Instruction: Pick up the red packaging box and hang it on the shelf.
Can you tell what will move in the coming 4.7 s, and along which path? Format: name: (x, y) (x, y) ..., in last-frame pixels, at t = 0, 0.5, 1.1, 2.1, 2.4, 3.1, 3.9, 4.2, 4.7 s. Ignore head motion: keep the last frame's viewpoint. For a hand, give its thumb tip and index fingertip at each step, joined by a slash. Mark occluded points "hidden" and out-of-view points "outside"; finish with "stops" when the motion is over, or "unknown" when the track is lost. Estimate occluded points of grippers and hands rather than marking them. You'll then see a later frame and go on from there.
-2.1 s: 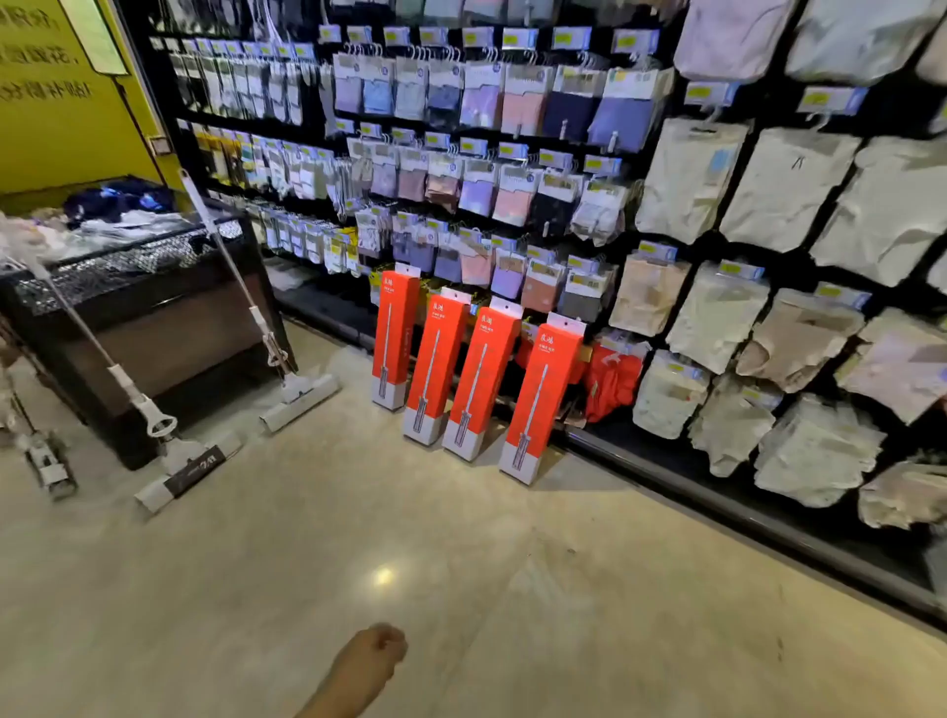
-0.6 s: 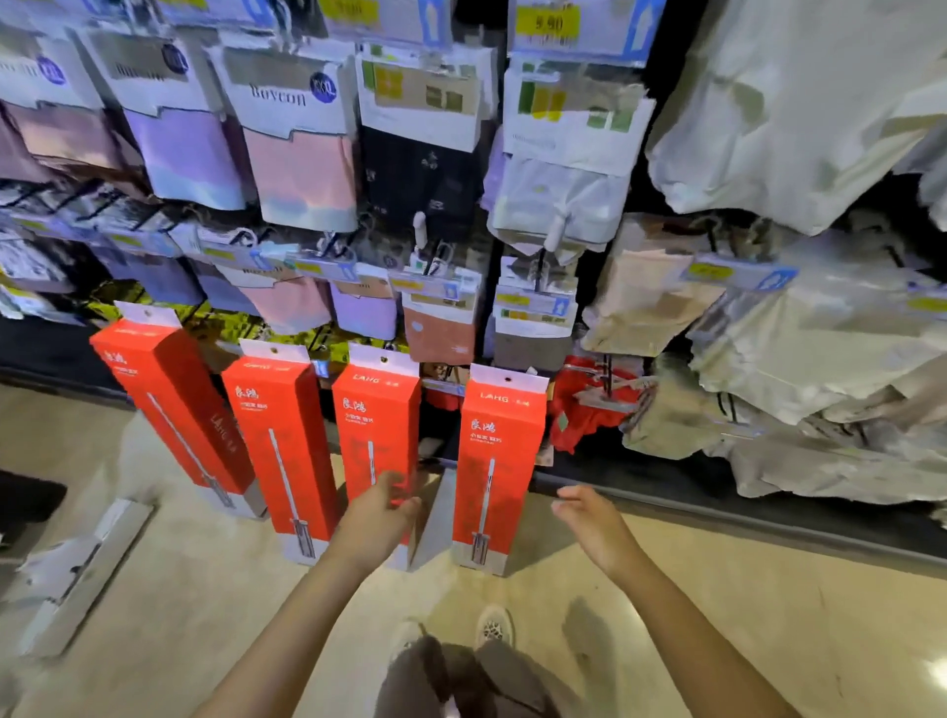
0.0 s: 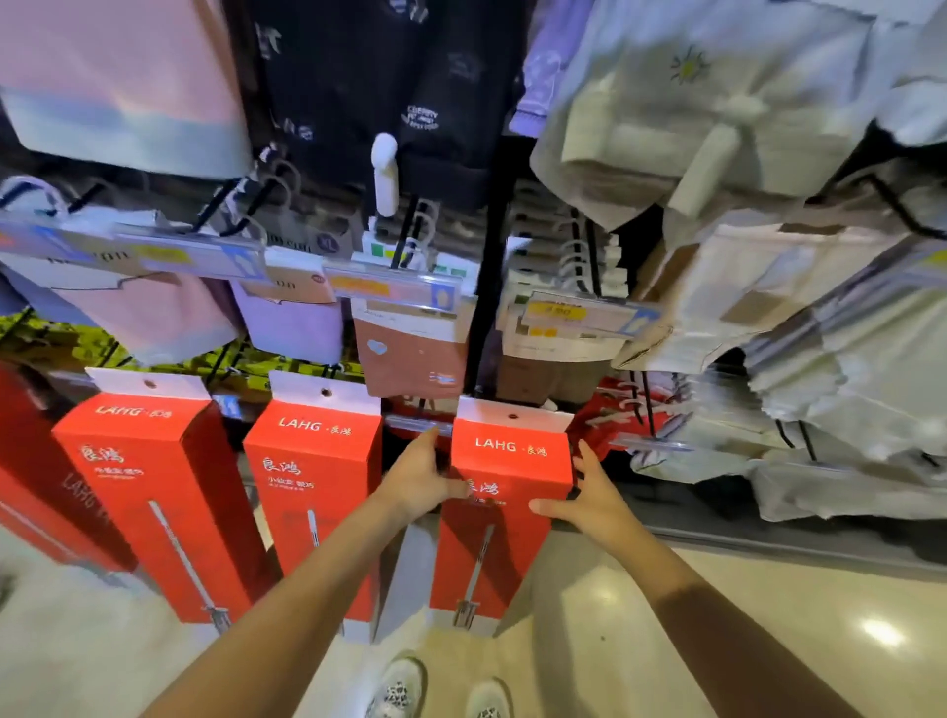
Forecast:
red mop packaging box: (496, 518) (500, 519) (490, 555) outside outside hidden hidden hidden hidden
left hand: (469, 492)/(462, 446) (471, 505)/(470, 435) (467, 569)/(459, 482) unknown
right hand: (530, 512)/(572, 444) (523, 510)/(562, 444) (525, 595)/(557, 515) unknown

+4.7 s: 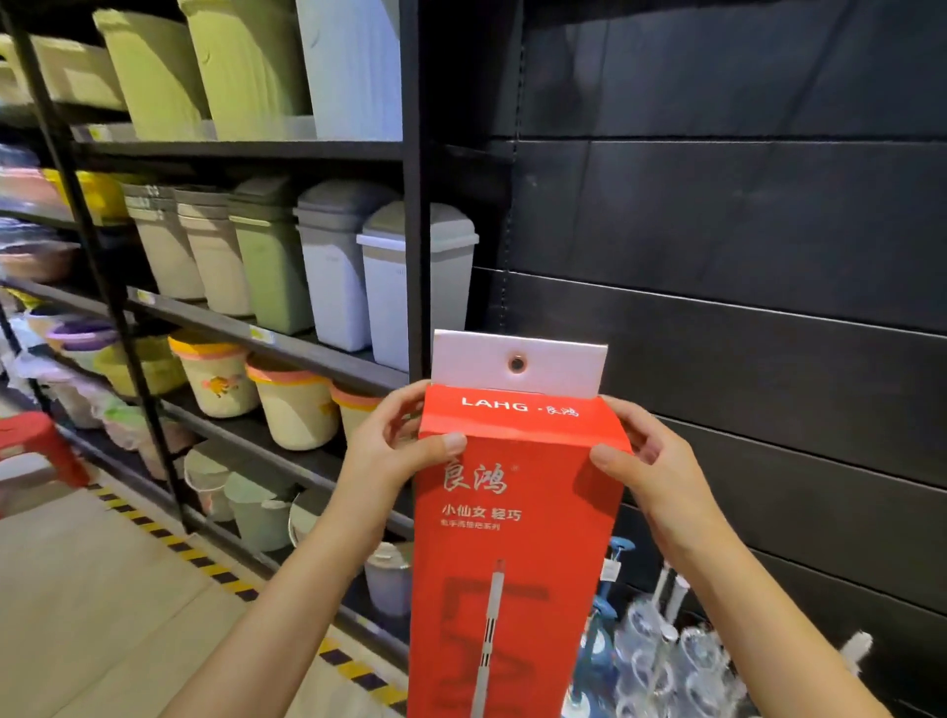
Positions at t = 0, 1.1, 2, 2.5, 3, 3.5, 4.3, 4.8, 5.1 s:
red mop packaging box: (506, 570) (522, 245) (529, 106) (539, 55) (540, 23) (547, 12) outside (558, 22) (557, 33)
left hand: (463, 448)/(449, 382) (499, 190)/(511, 178) (496, 32)/(513, 43) outside outside outside outside outside outside
right hand: (583, 456)/(580, 401) (566, 199)/(575, 180) (562, 32)/(576, 28) outside outside outside outside outside outside

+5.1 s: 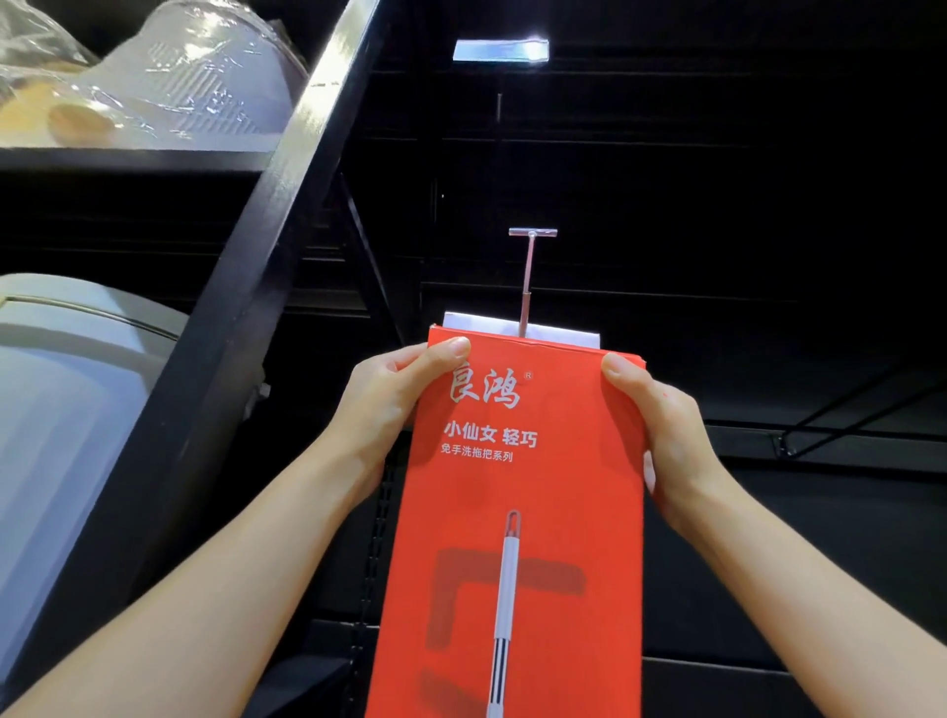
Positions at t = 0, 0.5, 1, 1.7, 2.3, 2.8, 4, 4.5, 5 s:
red mop packaging box: (518, 533) (515, 543) (513, 537) (506, 548) (504, 557) (503, 577) outside outside outside
left hand: (474, 349)/(482, 372) (470, 375)/(480, 394) (474, 402)/(482, 416) (474, 439)/(480, 450) (473, 442)/(480, 460) (472, 444)/(479, 463) outside/(430, 693) outside unknown
right hand: (598, 367)/(567, 393) (579, 380)/(558, 403) (567, 409)/(548, 424) (549, 444)/(538, 452) (548, 449)/(539, 469) (548, 450)/(535, 465) outside/(555, 712) outside unknown

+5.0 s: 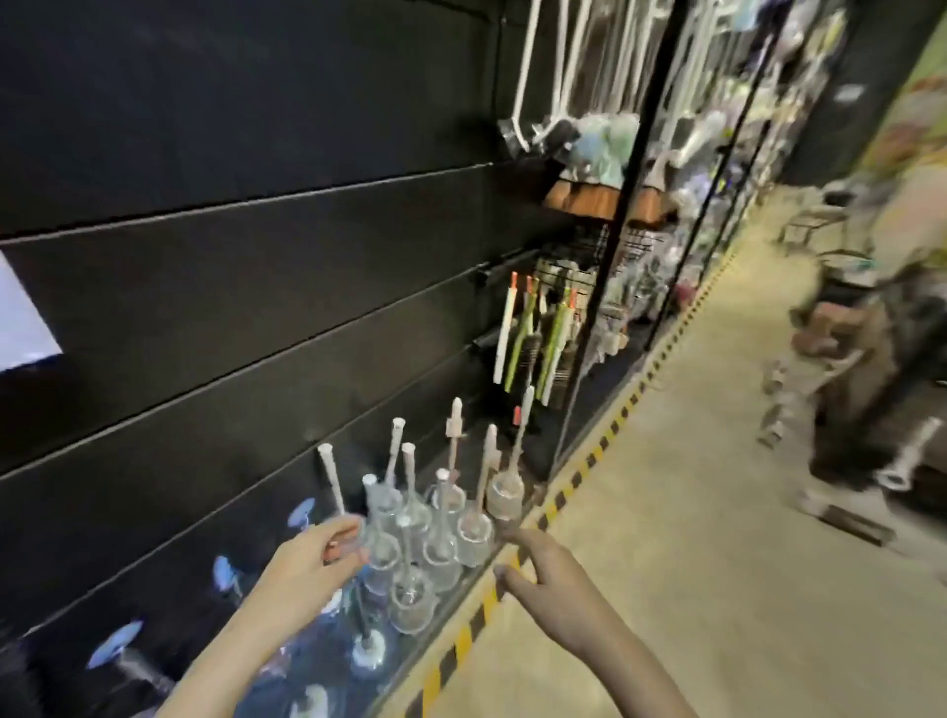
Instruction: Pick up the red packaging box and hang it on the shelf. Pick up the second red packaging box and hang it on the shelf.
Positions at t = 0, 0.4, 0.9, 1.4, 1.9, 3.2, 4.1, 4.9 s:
left hand: (363, 561)/(363, 527) outside/(857, 688) outside outside outside outside outside outside
right hand: (492, 558)/(493, 526) outside outside outside outside outside outside outside

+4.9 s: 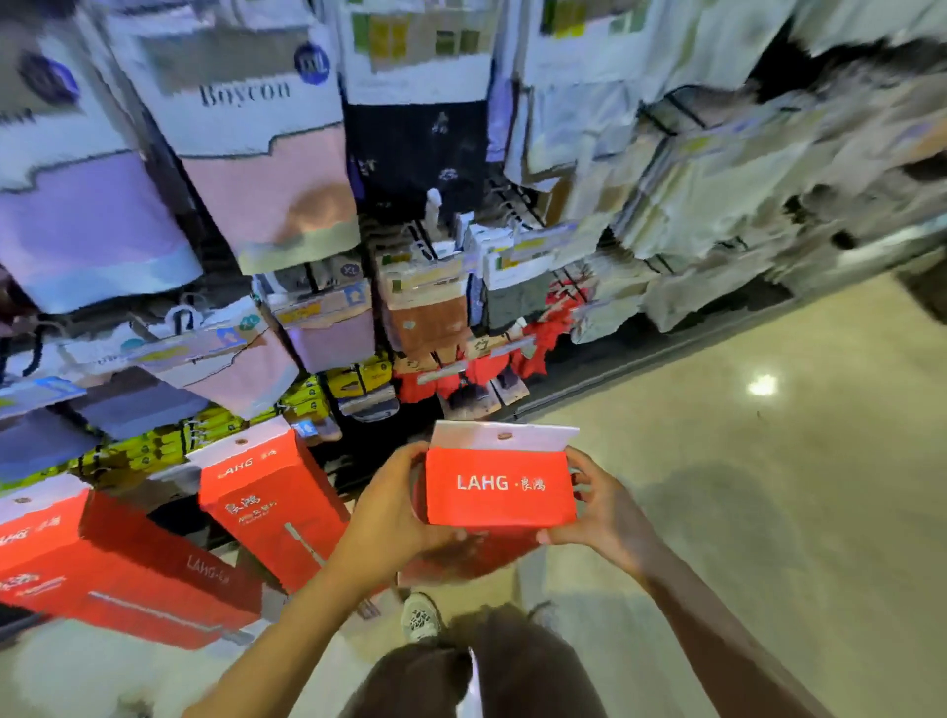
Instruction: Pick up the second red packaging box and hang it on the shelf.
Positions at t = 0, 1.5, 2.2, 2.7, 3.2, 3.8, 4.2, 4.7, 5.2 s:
red mop packaging box: (491, 511) outside outside outside hidden hidden hidden hidden hidden
left hand: (473, 538)/(448, 450) outside unknown

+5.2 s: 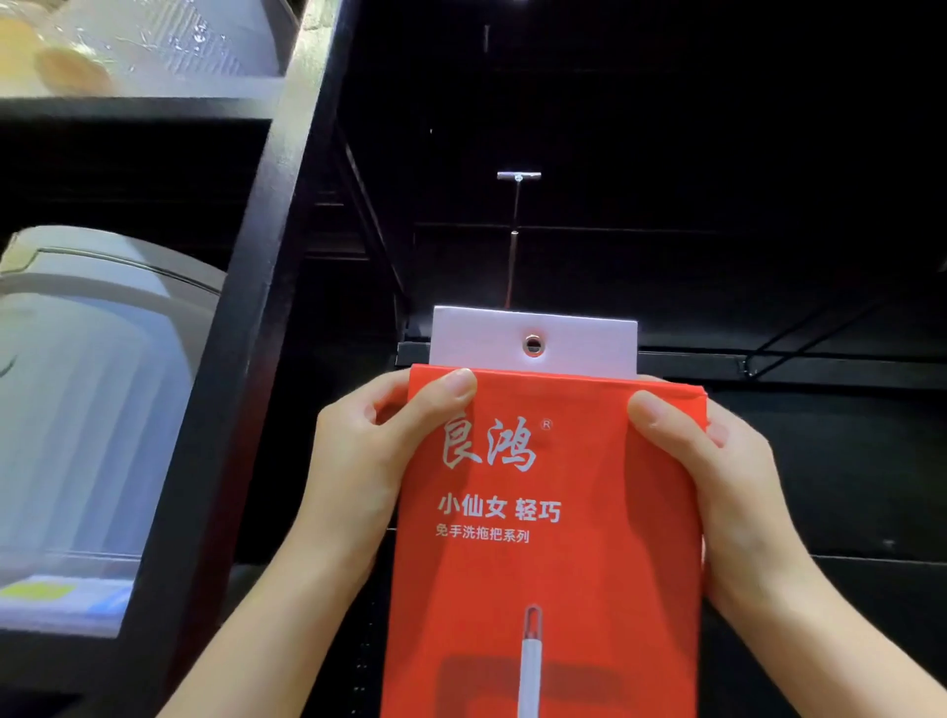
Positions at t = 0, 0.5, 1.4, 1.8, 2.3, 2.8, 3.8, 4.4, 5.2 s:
red mop packaging box: (547, 555) (529, 480) (514, 397) (508, 408) (509, 422) (506, 436) (504, 467) (498, 468) (501, 484)
left hand: (473, 393)/(473, 393) (470, 294)/(473, 311) (462, 238)/(470, 266) (468, 241)/(472, 266) (465, 262)/(475, 287) (467, 269)/(474, 298) (469, 316)/(476, 338) (467, 339)/(474, 361) (468, 341)/(480, 369)
right hand: (638, 418)/(606, 390) (622, 322)/(599, 319) (579, 248)/(568, 260) (572, 251)/(558, 271) (559, 268)/(553, 297) (564, 281)/(549, 304) (543, 323)/(538, 345) (536, 349)/(534, 367) (542, 355)/(523, 371)

